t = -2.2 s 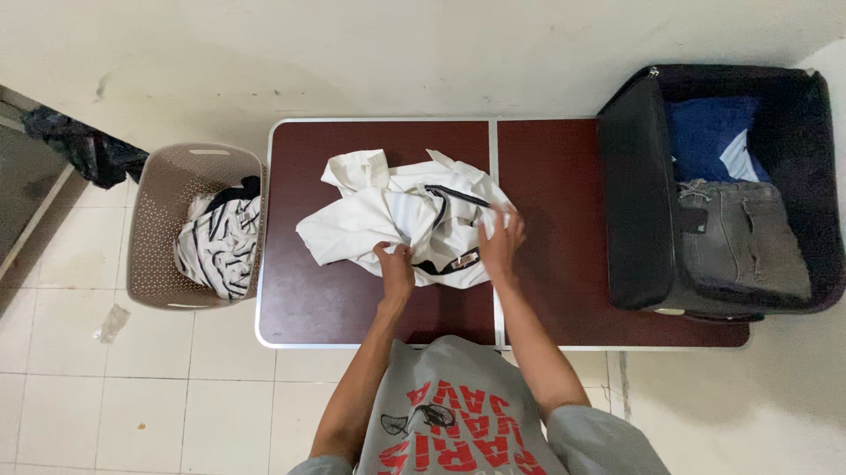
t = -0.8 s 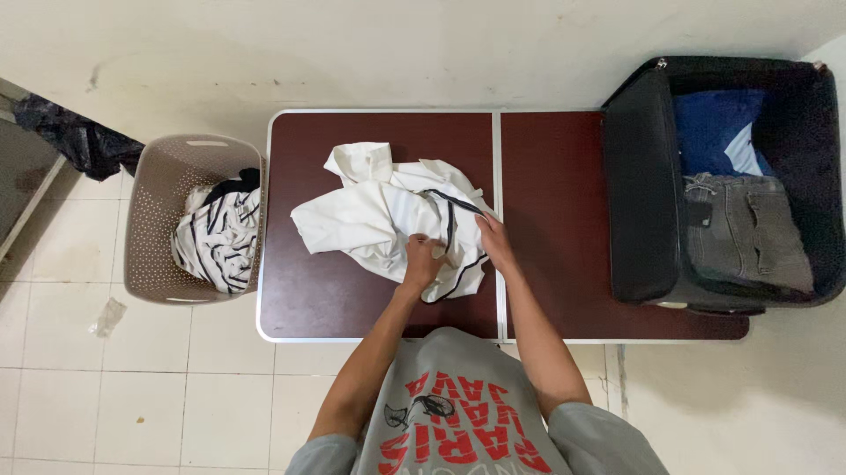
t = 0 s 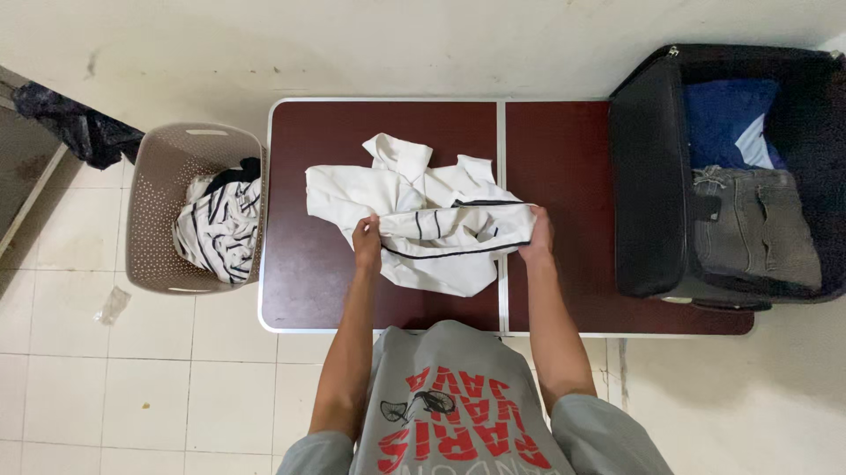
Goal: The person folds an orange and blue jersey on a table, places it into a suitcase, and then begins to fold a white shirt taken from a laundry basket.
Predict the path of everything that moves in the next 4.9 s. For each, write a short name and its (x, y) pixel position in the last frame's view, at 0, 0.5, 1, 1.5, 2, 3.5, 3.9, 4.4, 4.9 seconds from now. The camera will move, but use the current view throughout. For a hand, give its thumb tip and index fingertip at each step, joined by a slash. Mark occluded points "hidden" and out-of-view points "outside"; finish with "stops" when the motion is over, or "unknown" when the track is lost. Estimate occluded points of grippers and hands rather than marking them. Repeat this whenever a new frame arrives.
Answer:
left hand: (375, 214)/(379, 220) (412, 239)/(397, 227) (394, 233)/(398, 236) (404, 235)/(392, 228) (430, 253)/(424, 235) (420, 245)/(418, 228) (391, 221)/(391, 226) (397, 221)/(395, 224) (420, 222)/(414, 211)
right hand: (532, 206)/(524, 204) (509, 220)/(517, 213) (478, 253)/(490, 240) (488, 237)/(500, 221) (496, 213)/(499, 212) (467, 236)/(471, 235) (498, 232)/(502, 233) (467, 242)/(469, 234) (466, 254)/(464, 251)

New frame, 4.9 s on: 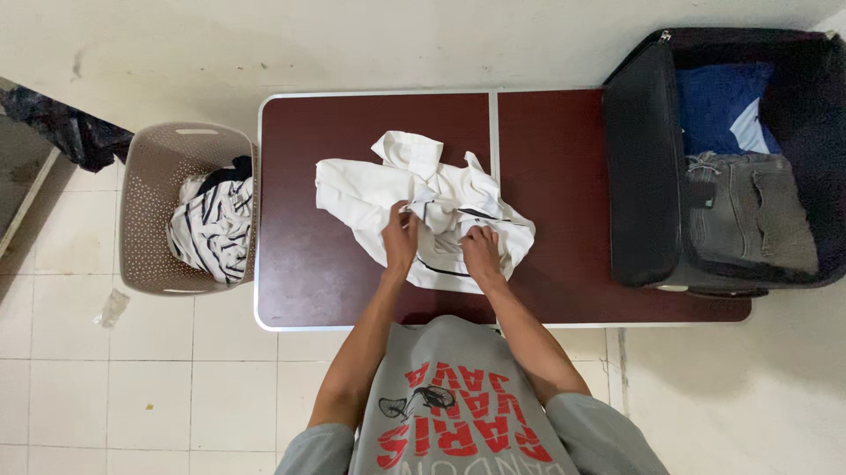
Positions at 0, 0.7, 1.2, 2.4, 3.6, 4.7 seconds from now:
left hand: (415, 215)/(409, 204) (442, 231)/(442, 204) (427, 230)/(426, 216) (412, 221)/(409, 218) (399, 214)/(397, 216) (380, 204)/(378, 210)
right hand: (462, 247)/(461, 244) (471, 243)/(467, 234) (480, 231)/(486, 218) (474, 212)/(477, 198) (521, 205)/(532, 205) (513, 220)/(510, 214)

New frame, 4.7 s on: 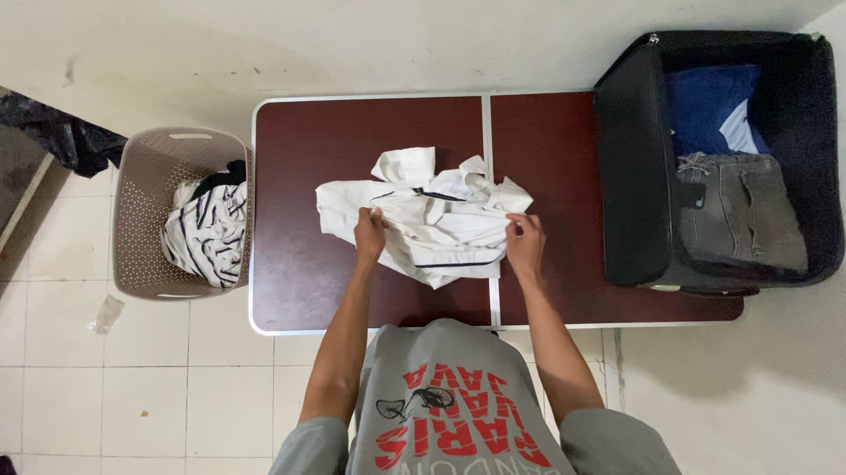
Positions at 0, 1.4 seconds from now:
left hand: (377, 209)/(376, 215) (393, 244)/(394, 239)
right hand: (510, 223)/(507, 217) (488, 223)/(491, 218)

